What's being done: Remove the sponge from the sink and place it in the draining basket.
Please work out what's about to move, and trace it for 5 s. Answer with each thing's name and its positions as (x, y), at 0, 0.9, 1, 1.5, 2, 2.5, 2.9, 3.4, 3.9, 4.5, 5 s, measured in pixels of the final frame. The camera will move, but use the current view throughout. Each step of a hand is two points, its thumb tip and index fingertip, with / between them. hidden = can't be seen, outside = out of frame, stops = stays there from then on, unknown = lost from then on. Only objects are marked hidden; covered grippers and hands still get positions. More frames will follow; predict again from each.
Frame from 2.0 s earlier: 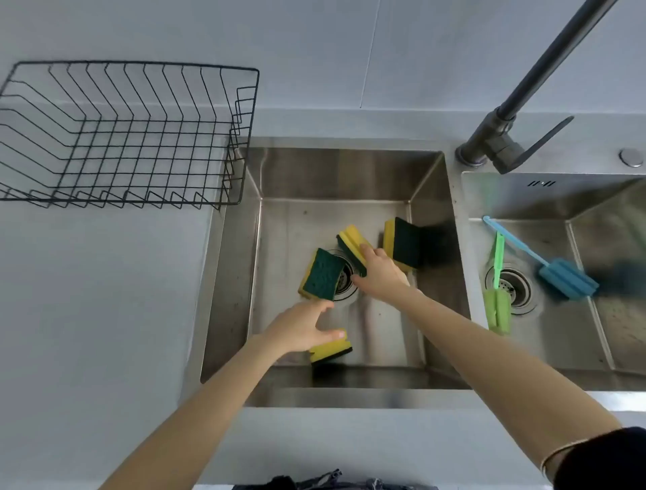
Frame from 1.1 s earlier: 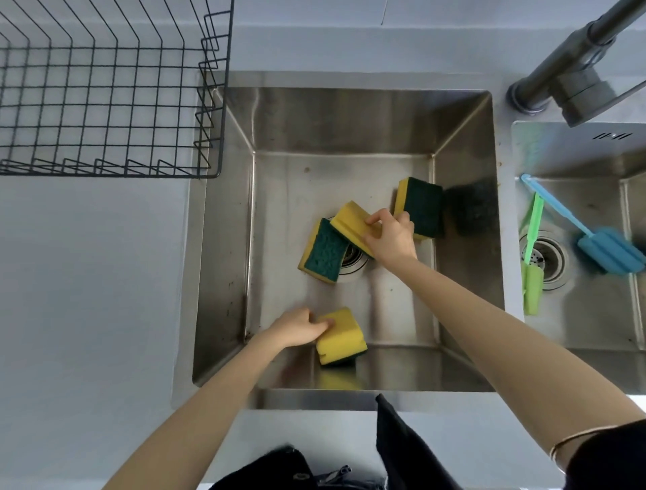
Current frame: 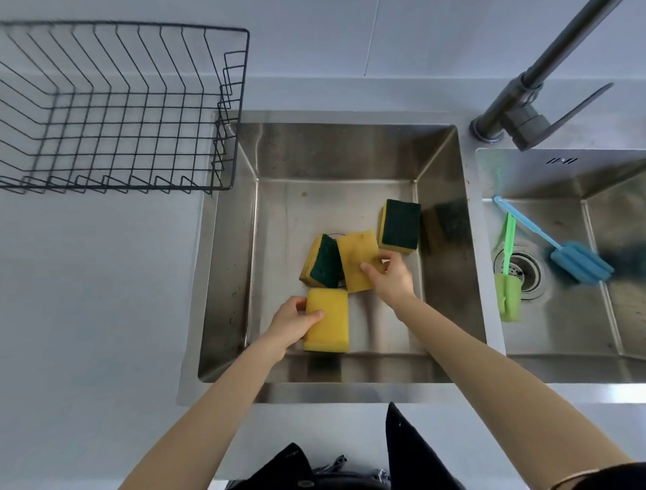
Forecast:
yellow and green sponge: (327, 320) (265, 291) (247, 288) (160, 229) (86, 141) (89, 120) (104, 120) (109, 125) (136, 116) (169, 107) (170, 108)
yellow and green sponge: (359, 261) (332, 232) (318, 221) (253, 178) (194, 93) (172, 74) (192, 100) (198, 107) (199, 101) stops
left hand: (323, 307)/(309, 298) (247, 282)/(232, 255) (228, 281)/(214, 251) (117, 222)/(112, 195) (26, 119)/(30, 103) (31, 94)/(32, 83) (49, 96)/(52, 88) (49, 99)/(53, 91) (92, 86)/(89, 80) (138, 78)/(131, 77) (142, 83)/(133, 79)
right hand: (362, 262)/(380, 252) (339, 233)/(357, 224) (326, 223)/(344, 215) (259, 172)/(280, 169) (191, 85)/(222, 85) (174, 60)/(172, 28) (195, 86)/(200, 71) (207, 137)/(179, 81) (207, 123)/(179, 73) stops

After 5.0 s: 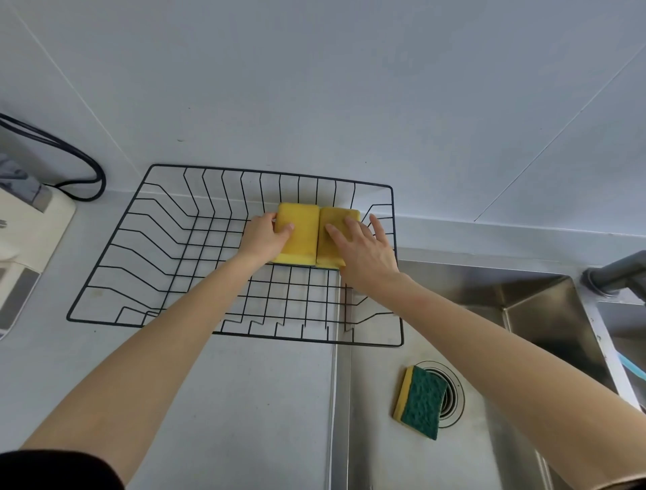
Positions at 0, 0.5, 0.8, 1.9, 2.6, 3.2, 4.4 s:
yellow and green sponge: (420, 402) (420, 402) (420, 402) (420, 402) (424, 402) (412, 389) (426, 377)
yellow and green sponge: (500, 375) (500, 375) (500, 375) (500, 375) (511, 362) (496, 355) (487, 364)
left hand: (295, 222)/(277, 213) (312, 242)/(295, 222) (358, 266)/(335, 214) (529, 383)/(489, 323) (471, 405)/(447, 374) (451, 413)/(426, 379) (457, 389)/(435, 357)
right hand: (343, 260)/(328, 215) (363, 270)/(364, 217) (418, 294)/(421, 231) (572, 390)/(564, 325) (518, 391)/(518, 354) (486, 374)/(499, 349) (506, 368)/(512, 352)

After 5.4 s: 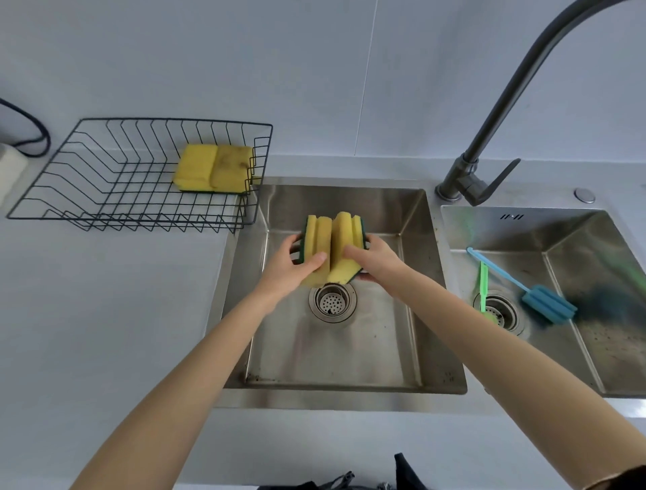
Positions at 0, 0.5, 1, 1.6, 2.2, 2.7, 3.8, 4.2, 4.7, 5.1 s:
yellow and green sponge: (316, 250) (267, 241) (202, 222) (112, 183) (75, 156) (101, 160) (97, 167) (105, 164) (125, 166) (134, 167)
yellow and green sponge: (347, 248) (331, 234) (267, 205) (181, 173) (151, 157) (140, 149) (139, 167) (153, 166) (157, 165) (159, 166)
left hand: (326, 251)/(305, 230) (253, 227)/(256, 198) (184, 198)/(195, 184) (108, 176)/(109, 148) (56, 150)/(76, 145) (78, 153)/(85, 155) (74, 160)/(84, 165) (81, 156)/(89, 159) (117, 164)/(106, 159) (132, 168)/(114, 154)
right hand: (339, 249)/(352, 238) (354, 226)/(345, 202) (292, 192)/(291, 193) (198, 182)/(212, 170) (162, 160)/(181, 157) (144, 145)/(168, 145) (140, 182)/(152, 154) (158, 185)/(146, 153) (160, 181)/(150, 152) (162, 182)/(162, 147)

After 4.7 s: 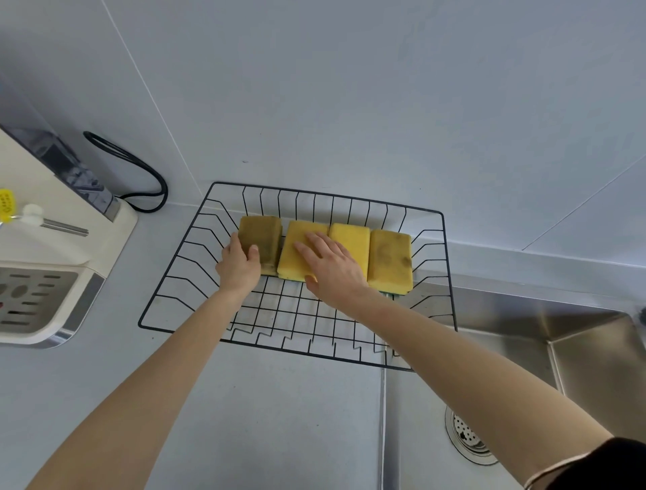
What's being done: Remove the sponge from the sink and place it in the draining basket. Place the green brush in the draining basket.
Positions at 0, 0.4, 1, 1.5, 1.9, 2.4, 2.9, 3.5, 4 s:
left hand: (254, 245)/(236, 232) (269, 248)/(244, 225) (299, 269)/(278, 224) (306, 266)/(282, 219) (340, 260)/(308, 191) (455, 316)/(427, 206) (632, 426)/(604, 298) outside outside
right hand: (304, 272)/(295, 234) (305, 272)/(307, 227) (317, 276)/(320, 225) (321, 278)/(325, 223) (362, 267)/(367, 211) (497, 322)/(520, 246) outside outside outside

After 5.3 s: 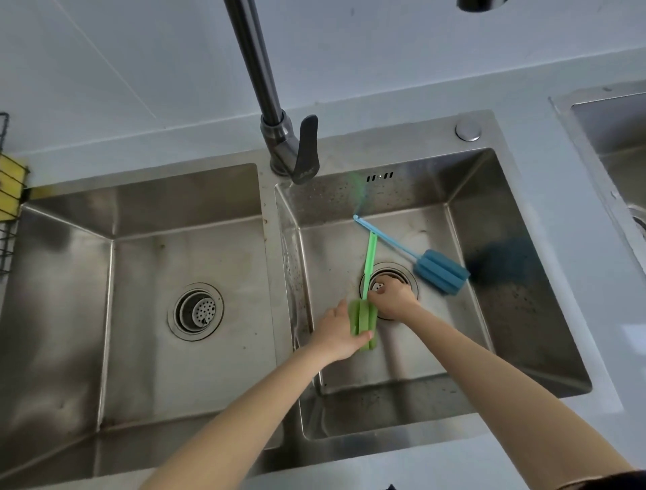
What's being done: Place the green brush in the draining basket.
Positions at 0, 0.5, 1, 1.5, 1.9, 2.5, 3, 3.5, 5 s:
green sponge brush: (365, 295) (364, 295) (369, 302) (370, 313) (365, 319) (367, 324) (346, 297) (233, 298) outside
left hand: (372, 329)/(343, 295) (372, 332)/(351, 304) (378, 333)/(360, 310) (383, 337)/(359, 319) (371, 331)/(362, 338) (364, 342)/(353, 345) (313, 352)/(320, 302) (171, 355)/(181, 308) outside
right hand: (371, 293)/(376, 286) (363, 292)/(365, 294) (368, 296)/(375, 303) (368, 301)/(376, 314) (369, 304)/(374, 319) (372, 312)/(377, 326) (351, 282)/(351, 293) (237, 280)/(225, 296) outside

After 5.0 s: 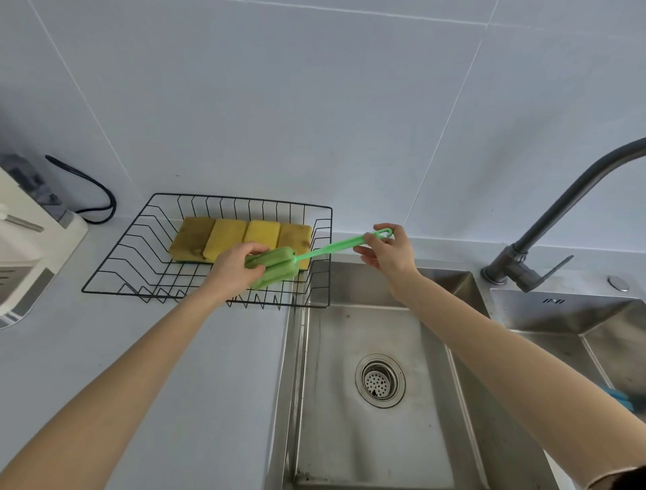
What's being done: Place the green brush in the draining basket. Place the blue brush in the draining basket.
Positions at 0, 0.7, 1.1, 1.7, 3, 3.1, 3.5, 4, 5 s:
blue sponge brush: (617, 397) (617, 397) (617, 397) (617, 397) (617, 397) (617, 397) (617, 397) (617, 397) (581, 389)
left hand: (264, 266)/(267, 246) (270, 270)/(271, 255) (273, 272)/(272, 258) (284, 272)/(278, 246) (499, 322)/(485, 284) (516, 329)/(503, 290) (569, 348)/(553, 312) (575, 361)/(559, 331) (531, 379)/(520, 363)
right hand: (367, 234)/(374, 226) (357, 235)/(359, 229) (359, 243)/(364, 236) (369, 250)/(385, 235) (555, 348)/(557, 313) (569, 356)/(570, 320) (610, 374)/(606, 340) (609, 379)/(605, 351) (588, 395)/(569, 375)

